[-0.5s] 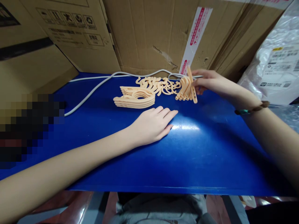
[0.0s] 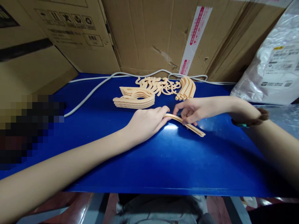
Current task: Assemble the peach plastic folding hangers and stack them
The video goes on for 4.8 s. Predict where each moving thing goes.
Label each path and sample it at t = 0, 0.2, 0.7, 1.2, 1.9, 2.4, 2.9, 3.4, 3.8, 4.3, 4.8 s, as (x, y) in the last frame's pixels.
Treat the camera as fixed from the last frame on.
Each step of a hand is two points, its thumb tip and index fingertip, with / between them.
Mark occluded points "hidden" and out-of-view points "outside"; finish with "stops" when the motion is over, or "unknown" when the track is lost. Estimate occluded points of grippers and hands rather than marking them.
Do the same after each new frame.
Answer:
peach plastic hanger arm: (185, 124) (185, 127) (196, 121) (155, 127) (172, 118) (173, 119) stops
peach plastic hanger hook: hidden hidden hidden (173, 81) (175, 75) (174, 75) (174, 76) (173, 82) (176, 78) (179, 71) (179, 78)
left hand: (170, 117)/(166, 114) (169, 118)/(165, 118) (173, 111)/(175, 111) (170, 105)/(173, 111) (175, 117)/(170, 129) (176, 120)/(169, 130) stops
right hand: (183, 125)/(175, 121) (181, 127)/(179, 124) (182, 79)/(179, 80) (176, 82)/(175, 84) (178, 76)/(178, 77) (180, 80)/(181, 81) (178, 77)/(177, 82) (177, 85)/(177, 88) (180, 81)/(181, 85) (184, 73)/(182, 77) (185, 80)/(184, 81)

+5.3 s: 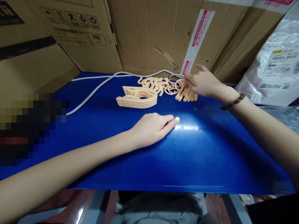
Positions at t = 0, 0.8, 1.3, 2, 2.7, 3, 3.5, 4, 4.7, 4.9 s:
peach plastic hanger arm: (177, 119) (177, 120) (175, 121) (166, 115) (166, 116) (168, 115) (166, 120) (169, 115) (171, 115) (172, 114)
peach plastic hanger hook: (181, 80) (178, 82) (179, 73) (180, 99) (184, 98) (186, 96) (183, 103) (183, 103) (184, 106) (183, 107)
left hand: (178, 120)/(172, 129) (178, 120)/(172, 129) (178, 122)/(169, 129) (168, 118)/(163, 120) (167, 118)/(164, 120) (168, 119)/(167, 118) (171, 121)/(169, 118) (173, 117)/(171, 115) (174, 119)/(175, 115) (172, 119)/(174, 112)
right hand: (185, 82)/(184, 83) (181, 83)/(180, 87) (183, 79)/(180, 83) (177, 105)/(177, 108) (180, 104)/(182, 99) (185, 102)/(182, 92) (182, 105)/(178, 102) (183, 106)/(180, 103) (182, 109)/(179, 108) (181, 109)/(179, 109)

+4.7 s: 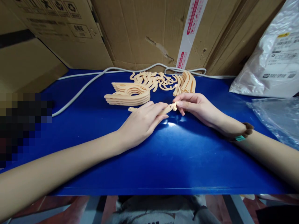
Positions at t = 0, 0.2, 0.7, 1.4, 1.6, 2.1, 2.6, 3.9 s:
peach plastic hanger hook: (178, 101) (178, 101) (177, 102) (175, 98) (179, 95) (179, 100) (177, 105) (182, 91)
left hand: (168, 116)/(169, 111) (166, 115)/(168, 108) (166, 116)/(167, 107) (162, 111)/(164, 105) (163, 111)/(165, 105) (165, 114)/(167, 109) (166, 114)/(169, 109) (163, 116)/(166, 107)
right hand: (176, 104)/(173, 104) (176, 104)/(173, 104) (173, 105)/(174, 105) (171, 112)/(172, 113) (172, 110)/(173, 111) (177, 103)/(176, 101) (175, 105)/(172, 105) (173, 105)/(173, 108)

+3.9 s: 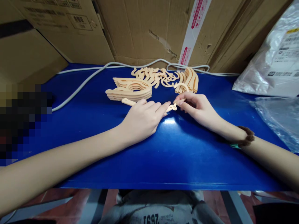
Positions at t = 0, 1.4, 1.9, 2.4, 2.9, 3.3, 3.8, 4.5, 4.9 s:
peach plastic hanger arm: (168, 110) (151, 122) (150, 123) (151, 124) (151, 124) (151, 124) (151, 124) (147, 122) (147, 122)
peach plastic hanger hook: (185, 88) (176, 93) (176, 93) (177, 95) (177, 96) (177, 96) (176, 94) (167, 88) (167, 87)
peach plastic hanger arm: (196, 80) (196, 80) (196, 81) (195, 81) (194, 80) (196, 81) (199, 82) (194, 74) (181, 92)
left hand: (165, 113)/(168, 104) (170, 120)/(171, 113) (172, 112)/(168, 117) (172, 113)/(169, 117) (172, 113)/(170, 118) (171, 114)/(169, 117) (171, 113)/(169, 117) (168, 105)/(167, 107) (167, 101)/(173, 105)
right hand: (176, 102)/(175, 105) (202, 73)/(208, 73) (196, 80)/(194, 76) (192, 84)/(190, 76) (191, 85)/(188, 76) (194, 81)/(196, 77) (196, 85)/(200, 78) (201, 71)/(196, 80) (183, 94)/(180, 103)

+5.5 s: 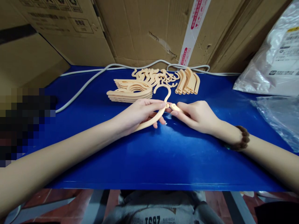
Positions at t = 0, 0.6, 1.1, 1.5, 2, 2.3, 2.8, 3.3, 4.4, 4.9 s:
peach plastic hanger arm: (148, 123) (147, 124) (145, 125) (144, 126) (144, 125) (144, 126) (150, 123) (151, 122) (144, 118) (143, 118)
peach plastic hanger hook: (168, 90) (169, 91) (170, 93) (168, 93) (168, 92) (168, 92) (171, 93) (172, 91) (178, 96) (176, 95)
peach plastic hanger arm: (178, 110) (178, 112) (188, 111) (188, 112) (187, 114) (188, 115) (188, 116) (188, 116) (187, 110) (186, 105)
left hand: (169, 104)/(175, 109) (169, 104)/(175, 109) (170, 106)/(174, 111) (168, 108)/(170, 109) (168, 111)/(169, 110) (169, 110)/(170, 110) (170, 108)/(173, 114) (170, 108)/(172, 115) (167, 119)/(162, 118) (166, 116)/(160, 116)
right hand: (172, 112)/(183, 117) (172, 115)/(181, 119) (171, 115)/(178, 116) (171, 116)/(177, 115) (171, 118)/(175, 116) (171, 118)/(180, 118) (171, 118)/(183, 119) (171, 118)/(182, 120) (170, 120)/(180, 117) (169, 118)/(180, 103)

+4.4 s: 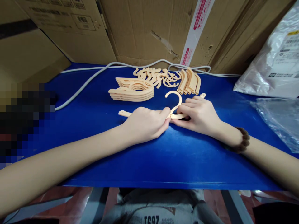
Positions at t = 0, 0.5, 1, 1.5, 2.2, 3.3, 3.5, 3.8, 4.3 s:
peach plastic hanger arm: (145, 118) (144, 117) (143, 116) (145, 115) (173, 120) (177, 115) stops
peach plastic hanger hook: (179, 96) (177, 95) (176, 94) (177, 93) (181, 92) (181, 103) stops
peach plastic hanger arm: (188, 110) (188, 105) (189, 96) (182, 89) (184, 88) (179, 99) stops
left hand: (168, 118)/(163, 117) (167, 115)/(161, 115) (166, 114)/(160, 113) (169, 116)/(163, 115) (173, 123)/(168, 119) (170, 116)/(170, 113) (170, 115)/(170, 113) (170, 115)/(171, 113) (165, 90)/(164, 88)
right hand: (171, 120)/(180, 117) (170, 117)/(181, 103) (179, 108)/(180, 109) (179, 105)/(178, 102) (185, 105)/(183, 103) (190, 104)/(178, 99) (190, 104)/(178, 99) (188, 104)/(178, 101) (180, 105)/(175, 104)

